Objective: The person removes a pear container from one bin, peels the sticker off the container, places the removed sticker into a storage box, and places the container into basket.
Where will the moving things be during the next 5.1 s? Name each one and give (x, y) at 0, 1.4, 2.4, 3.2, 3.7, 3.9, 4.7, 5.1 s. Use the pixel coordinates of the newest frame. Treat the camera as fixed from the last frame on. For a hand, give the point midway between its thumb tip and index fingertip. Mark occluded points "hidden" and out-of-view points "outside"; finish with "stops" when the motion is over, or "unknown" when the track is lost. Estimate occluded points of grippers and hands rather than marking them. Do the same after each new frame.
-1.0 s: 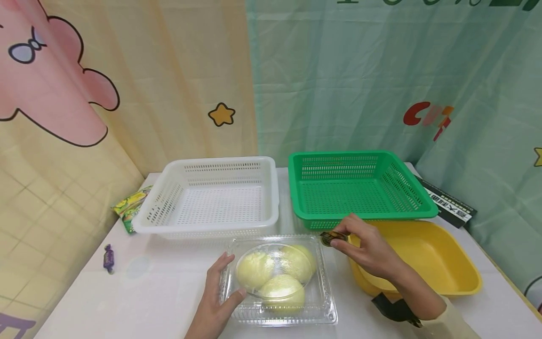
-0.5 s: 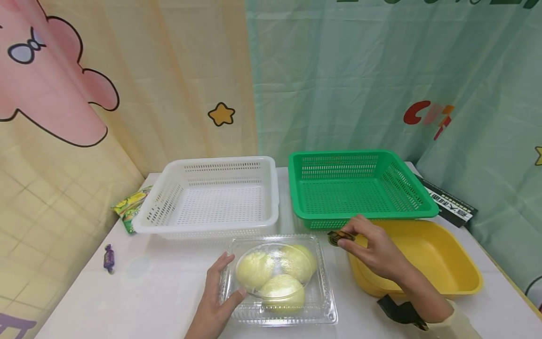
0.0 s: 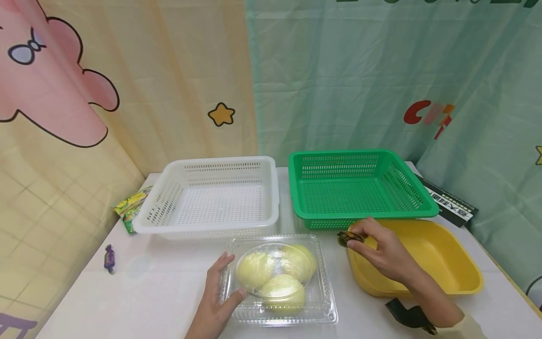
black and yellow sticker: (348, 238) (372, 241) (388, 243) (391, 248) (389, 252) (388, 254) stops
right hand: (349, 244) (374, 246) (390, 248) (393, 253) (390, 257) (390, 259) (386, 265) (386, 264)

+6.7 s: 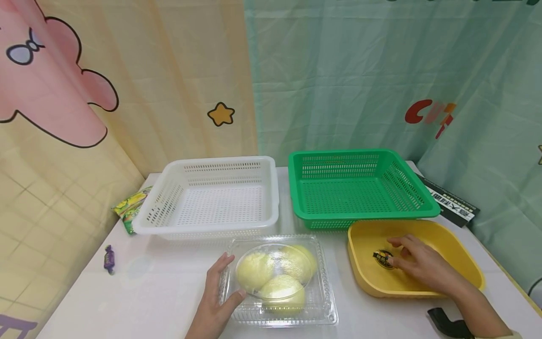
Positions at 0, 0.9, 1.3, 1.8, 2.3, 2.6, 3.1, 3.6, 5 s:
right hand: (387, 252) (392, 246) (397, 242) (408, 233) (416, 220) (420, 216) (426, 206) (425, 200) (422, 198)

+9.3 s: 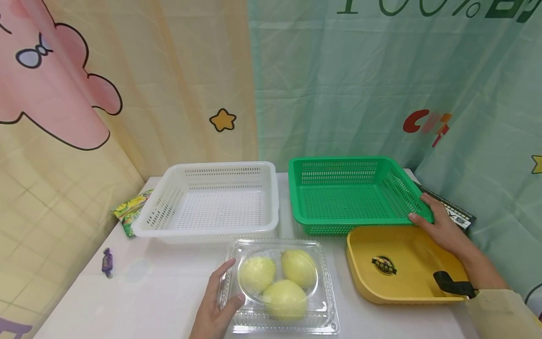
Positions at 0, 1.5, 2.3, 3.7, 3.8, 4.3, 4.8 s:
clear plastic container of pears: (280, 284) (280, 286) (279, 277) (289, 239) (290, 237) (297, 222) (300, 213)
left hand: (236, 278) (234, 276) (229, 270) (234, 232) (235, 229) (244, 215) (249, 205)

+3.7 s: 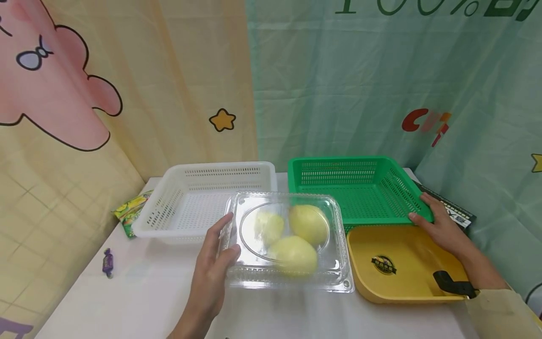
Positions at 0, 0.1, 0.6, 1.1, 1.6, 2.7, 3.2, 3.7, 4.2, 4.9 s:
clear plastic container of pears: (288, 238) (289, 236) (296, 222) (299, 213) (305, 204) (324, 185) (335, 182) (341, 182) (345, 182) (345, 186)
left hand: (233, 232) (234, 229) (243, 215) (248, 205) (255, 196) (282, 178) (296, 171) (305, 170) (311, 170) (314, 173)

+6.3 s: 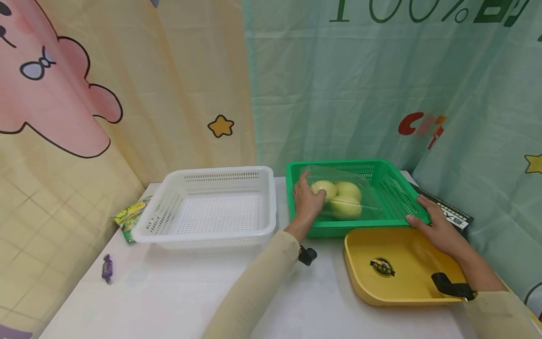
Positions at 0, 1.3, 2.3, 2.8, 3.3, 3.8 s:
left hand: (313, 180) (317, 193) (316, 189) (312, 189) (307, 191) (295, 194)

